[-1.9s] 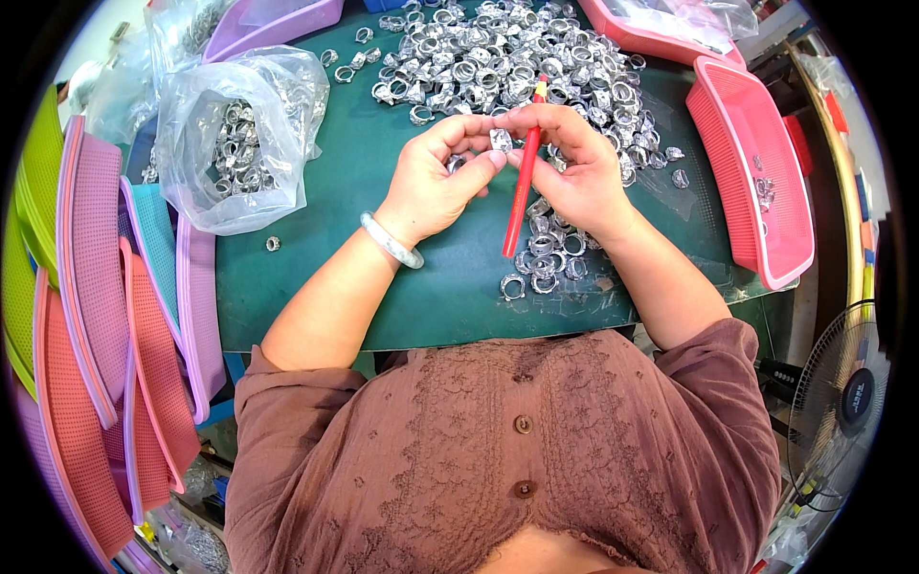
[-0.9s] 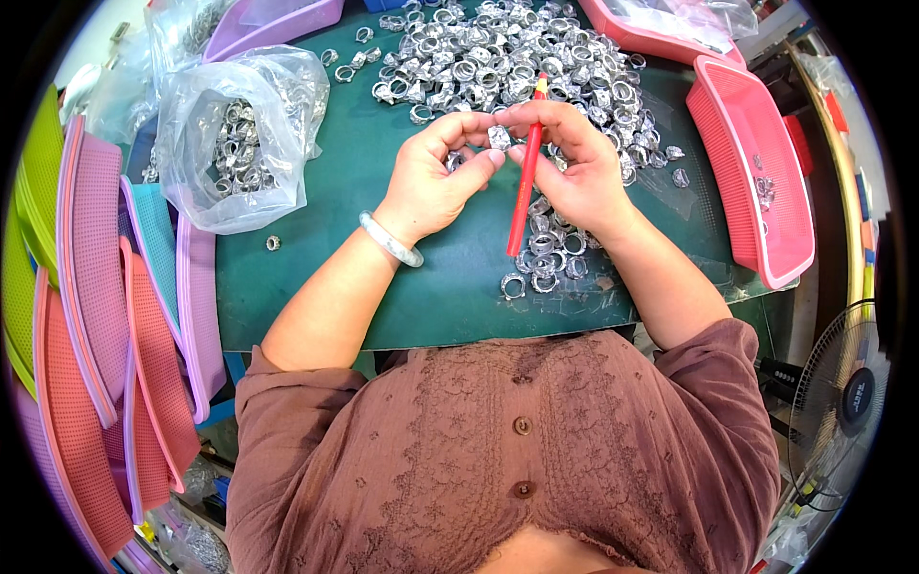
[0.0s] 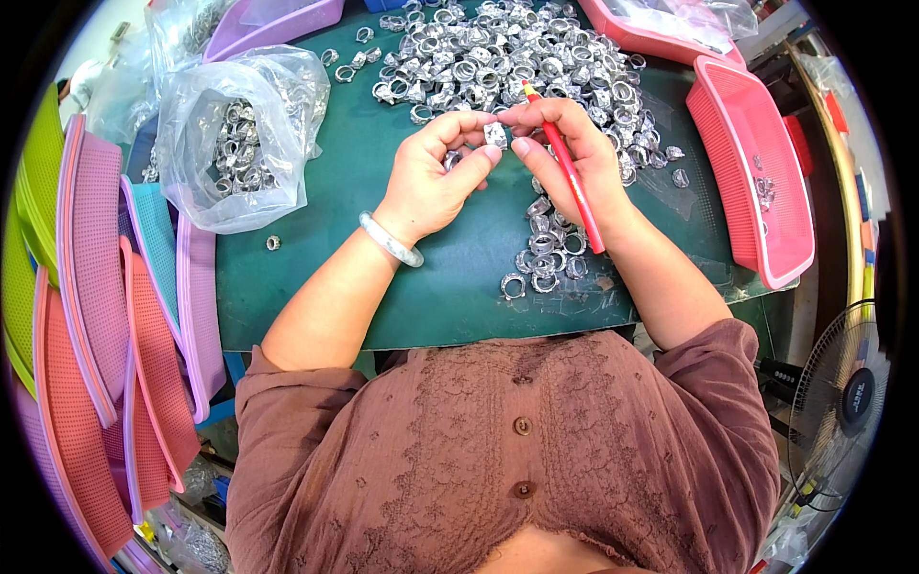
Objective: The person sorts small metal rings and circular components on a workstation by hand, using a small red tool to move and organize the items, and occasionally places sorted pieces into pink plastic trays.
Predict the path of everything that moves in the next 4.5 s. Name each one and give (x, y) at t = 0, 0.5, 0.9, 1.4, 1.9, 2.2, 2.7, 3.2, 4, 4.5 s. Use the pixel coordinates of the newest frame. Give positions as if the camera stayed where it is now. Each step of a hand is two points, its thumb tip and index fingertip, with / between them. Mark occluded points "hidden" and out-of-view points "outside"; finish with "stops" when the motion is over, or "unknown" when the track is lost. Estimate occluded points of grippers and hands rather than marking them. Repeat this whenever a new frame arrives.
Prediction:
left hand: (496, 155)/(496, 125) (496, 158)/(496, 116) (497, 161)/(497, 115) (498, 162)/(499, 116) (498, 163)/(494, 110) (499, 156)/(493, 110) (499, 158)/(491, 109) (493, 150)/(488, 115) (478, 139)/(491, 123) (479, 140)/(492, 123)

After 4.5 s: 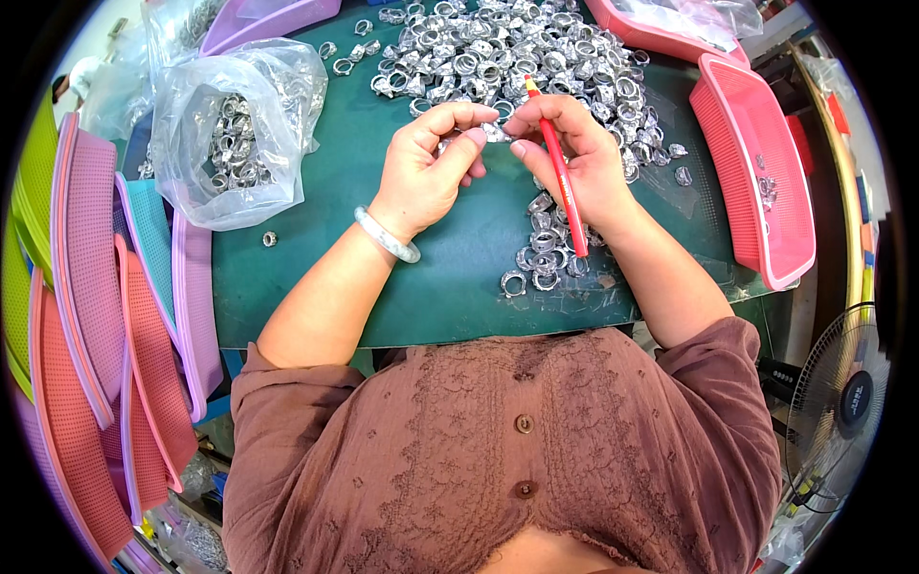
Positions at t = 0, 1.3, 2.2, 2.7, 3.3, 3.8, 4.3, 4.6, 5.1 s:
silver ring: (494, 132) (495, 137) (494, 143) (487, 146) (496, 198) (478, 168) (467, 161) stops
silver ring: (540, 202) (540, 202) (540, 202) (540, 202) (542, 202) (520, 153) (506, 129) stops
left hand: (480, 135)/(494, 117) (484, 136)/(496, 123) (476, 130)/(494, 135) (476, 131)/(492, 139) (527, 211)/(533, 195) (518, 174)/(517, 165) (510, 157)/(504, 146) stops
right hand: (516, 149)/(521, 116) (516, 150)/(516, 123) (512, 151)/(515, 121) (512, 154)/(514, 119) (525, 129)/(525, 104) (525, 130)/(524, 104) (512, 153)/(517, 110) stops

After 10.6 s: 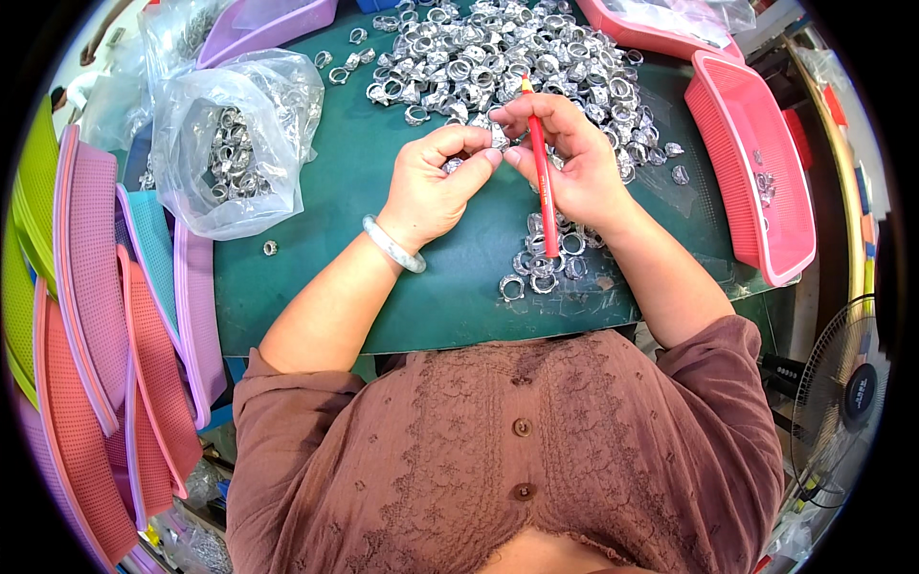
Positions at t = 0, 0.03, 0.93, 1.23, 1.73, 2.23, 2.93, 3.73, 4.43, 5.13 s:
red pencil: (543, 168) (543, 168) (529, 162) (535, 152) (535, 130) (549, 127) (558, 132) (542, 169) (529, 179) (527, 176)
silver ring: (451, 166) (451, 166) (419, 148) (407, 141) hidden hidden hidden hidden hidden hidden
silver ring: (498, 136) (499, 136) (488, 134) (421, 110) hidden hidden hidden hidden hidden hidden
silver ring: hidden hidden hidden hidden hidden hidden hidden (467, 147) (484, 157) (489, 149)
left hand: (491, 157)/(498, 145) (491, 156)/(498, 144) (478, 143)/(483, 143) (402, 92)/(415, 107) (213, 98)/(202, 88) (521, 289)/(549, 215) (473, 149)/(478, 111) (475, 169)/(472, 130) (487, 176)/(493, 113) (488, 167)/(483, 117)
right hand: (509, 155)/(509, 110) (509, 154)/(510, 110) (519, 146)/(512, 111) (527, 131)/(521, 101) (528, 99)/(531, 77) (533, 91)/(531, 72) (538, 96)/(537, 75) (517, 142)/(513, 116) (493, 175)/(501, 131) (501, 170)/(500, 129)

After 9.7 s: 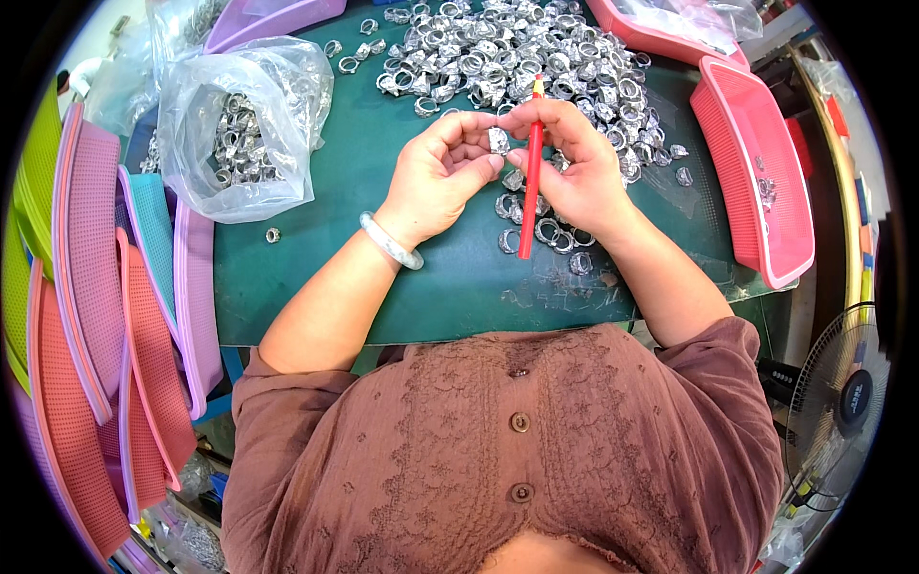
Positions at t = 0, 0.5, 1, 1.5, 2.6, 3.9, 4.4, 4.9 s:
silver ring: (497, 141) (498, 141) (502, 143) (499, 143) hidden (459, 158) stops
left hand: (495, 161)/(499, 124) (495, 164)/(498, 121) (497, 165)/(505, 120) (495, 158)/(504, 123) (486, 172)/(487, 142) (504, 166)/(495, 130) stops

